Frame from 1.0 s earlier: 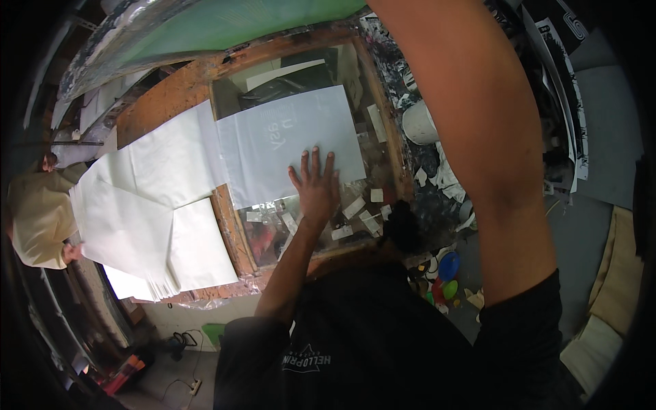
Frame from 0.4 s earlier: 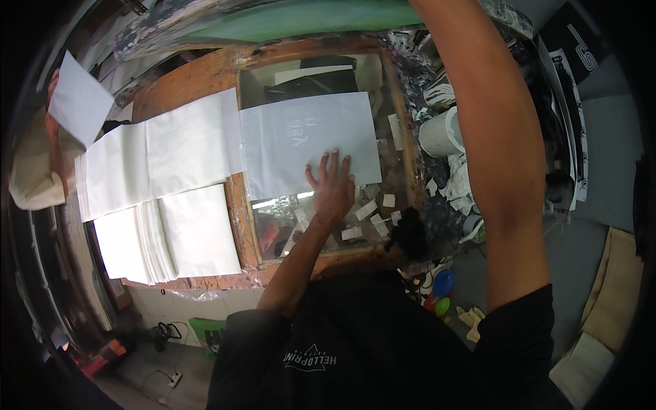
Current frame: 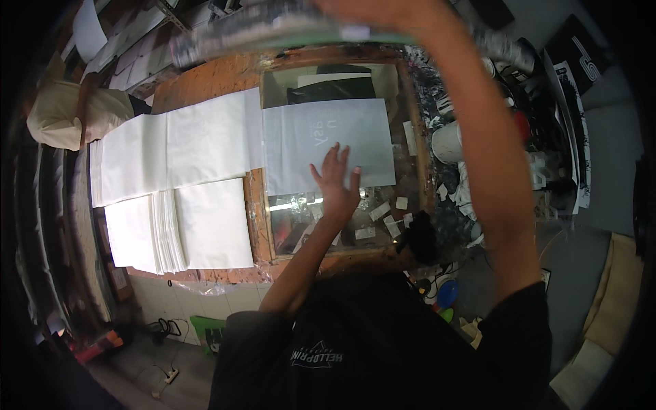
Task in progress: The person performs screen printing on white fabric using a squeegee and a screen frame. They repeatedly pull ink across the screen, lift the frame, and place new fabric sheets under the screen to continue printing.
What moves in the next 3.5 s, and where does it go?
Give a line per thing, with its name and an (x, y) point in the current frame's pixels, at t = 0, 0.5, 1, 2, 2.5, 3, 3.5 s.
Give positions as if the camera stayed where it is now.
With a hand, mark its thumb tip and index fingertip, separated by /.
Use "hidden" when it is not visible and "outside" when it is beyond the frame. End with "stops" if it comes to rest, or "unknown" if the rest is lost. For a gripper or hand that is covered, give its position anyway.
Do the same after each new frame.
screen printing frame with green mesh: (333, 33) (345, 125) (348, 124) (348, 124) (352, 108) (347, 37) (354, 30)
squeegee: hidden (337, 191) (342, 164) (346, 120) (347, 152) hidden hidden
white fabric sheet: (328, 146) hidden hidden hidden hidden (343, 145) (267, 192)
left hand: (358, 171)/(347, 149) (312, 214)/(318, 208) (311, 221)/(316, 218) (317, 228)/(314, 219) (287, 201)/(291, 192) (284, 158)/(279, 162) (194, 193)/(190, 192)
right hand: outside/(348, 4) (352, 200)/(337, 184) (344, 175)/(334, 161) (359, 124)/(351, 113) (345, 161)/(362, 146) outside outside

